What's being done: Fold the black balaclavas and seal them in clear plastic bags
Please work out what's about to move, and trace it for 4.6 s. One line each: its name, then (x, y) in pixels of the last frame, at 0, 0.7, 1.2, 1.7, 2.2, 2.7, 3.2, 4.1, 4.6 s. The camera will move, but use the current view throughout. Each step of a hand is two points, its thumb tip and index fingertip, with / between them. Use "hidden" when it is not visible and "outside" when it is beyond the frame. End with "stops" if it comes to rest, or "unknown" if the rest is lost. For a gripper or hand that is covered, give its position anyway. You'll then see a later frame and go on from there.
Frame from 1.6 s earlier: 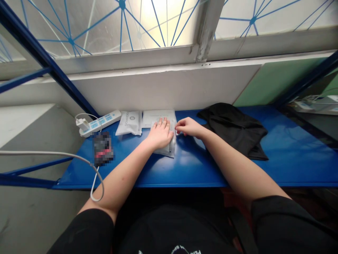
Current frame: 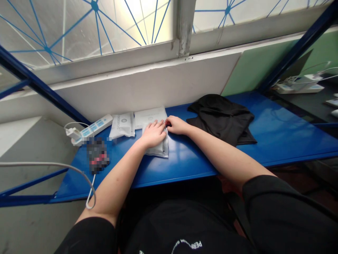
frosted plastic bag with a folded balaclava inside: (158, 142) (157, 137) (152, 124) (157, 119) (152, 121) (153, 122) (161, 117) (158, 119) (172, 119)
left hand: (166, 132)/(167, 123) (158, 140)/(159, 121) (138, 125)/(140, 125) (152, 127)/(151, 125) (155, 125)/(156, 121) (158, 123)/(158, 124) (137, 118)/(138, 119) (127, 123)/(124, 116) (131, 122)/(131, 114)
right hand: (168, 128)/(166, 127) (166, 121)/(164, 124) (165, 120)/(166, 122) (167, 117)/(167, 119) (161, 124)/(161, 125) (163, 122)/(162, 125) (176, 105)/(175, 108) (172, 105)/(173, 108) (185, 99)/(187, 104)

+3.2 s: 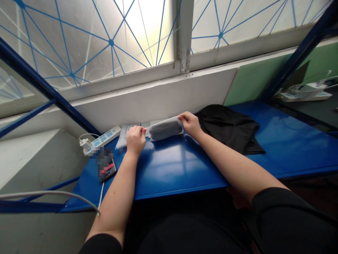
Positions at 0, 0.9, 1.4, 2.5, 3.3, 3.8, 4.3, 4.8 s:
frosted plastic bag with a folded balaclava inside: (165, 128) (164, 130) (177, 130) (158, 135) (139, 134) stops
black balaclava: (228, 127) (228, 127) (228, 127) (228, 127) (226, 129) (212, 124) (172, 141) (176, 155)
left hand: (144, 129)/(144, 130) (134, 133)/(131, 128) (137, 133)/(137, 125) (154, 133)/(152, 130) (158, 136)/(156, 128) (170, 142)/(169, 134) (166, 146)/(164, 134) (157, 157)/(150, 146)
right hand: (179, 116)/(179, 119) (175, 117)/(177, 120) (188, 111)/(190, 116) (174, 121)/(174, 121) (200, 129)/(205, 124) (201, 107)/(201, 107) (186, 130)/(191, 129) (194, 142)/(192, 135)

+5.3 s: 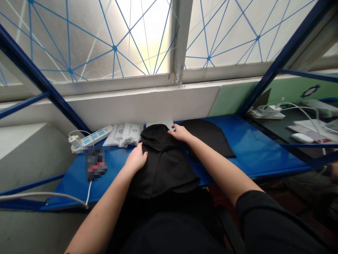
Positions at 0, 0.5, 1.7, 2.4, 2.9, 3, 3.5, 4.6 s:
black balaclava: (161, 162) (167, 146) (160, 154) (161, 152) (160, 150) (159, 149) (158, 149) (162, 147)
left hand: (147, 153)/(143, 142) (162, 148)/(161, 145) (151, 168)/(149, 170) (162, 159)/(162, 153) (165, 163)/(163, 150) (165, 163)/(163, 150) (165, 163)/(163, 150) (154, 132)/(152, 132)
right hand: (169, 132)/(171, 130) (167, 118)/(169, 118) (147, 131)/(149, 129) (146, 133)/(146, 130) (145, 139)/(145, 131) (144, 134)/(146, 126) (149, 127)/(148, 127) (162, 130)/(162, 125)

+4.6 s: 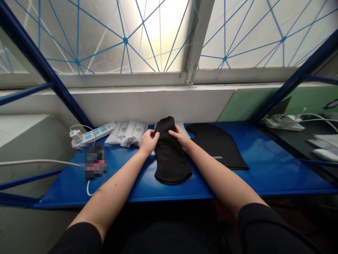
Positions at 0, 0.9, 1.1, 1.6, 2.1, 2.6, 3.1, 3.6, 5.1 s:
black balaclava: (170, 152) (165, 150) (166, 157) (163, 149) (164, 144) (165, 147) (166, 147) (166, 146) (163, 142)
left hand: (159, 133)/(157, 133) (160, 142)/(159, 136) (159, 141)/(159, 136) (160, 136)/(159, 131) (162, 140)/(160, 132) (158, 142)/(158, 138) (162, 141)/(160, 136) (163, 140)/(160, 133) (157, 133)/(155, 135)
right hand: (169, 132)/(169, 126) (171, 142)/(168, 136) (171, 142)/(173, 140) (172, 136)/(167, 129) (169, 139)/(166, 131) (173, 143)/(170, 138) (175, 144)/(169, 143) (172, 149)/(165, 141) (169, 145)/(166, 135)

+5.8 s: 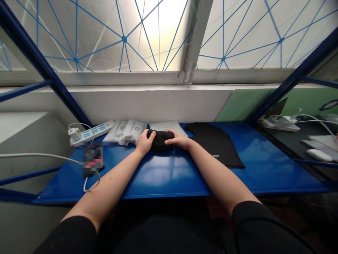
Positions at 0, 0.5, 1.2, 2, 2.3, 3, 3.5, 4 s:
black balaclava: (161, 140) (161, 139) (160, 140) (164, 148) (167, 138) (171, 142) stops
left hand: (155, 132)/(153, 135) (153, 131)/(152, 132) (153, 130)/(152, 132) (162, 137)/(160, 137) (152, 132)/(155, 128) (158, 142)/(159, 144) (157, 142)/(158, 143) (155, 137)/(153, 139)
right hand: (165, 143)/(163, 134) (165, 143)/(161, 133) (164, 142)/(163, 135) (162, 151)/(158, 144) (170, 139)/(165, 135) (174, 138)/(168, 135) (170, 139)/(166, 137) (169, 141)/(164, 138)

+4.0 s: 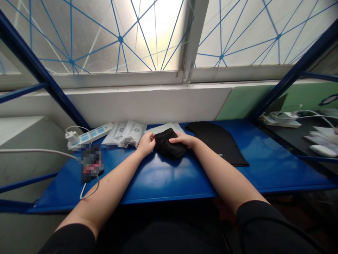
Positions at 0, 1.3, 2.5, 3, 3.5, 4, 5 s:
left hand: (155, 138)/(154, 141) (156, 139)/(158, 136) (155, 138)/(157, 134) (155, 138)/(159, 138) stops
right hand: (170, 142)/(165, 139) (168, 133)/(166, 128) (169, 134)/(166, 133) (167, 132)/(167, 132) (166, 133)/(166, 133) (167, 132)/(169, 130) (165, 132)/(165, 132)

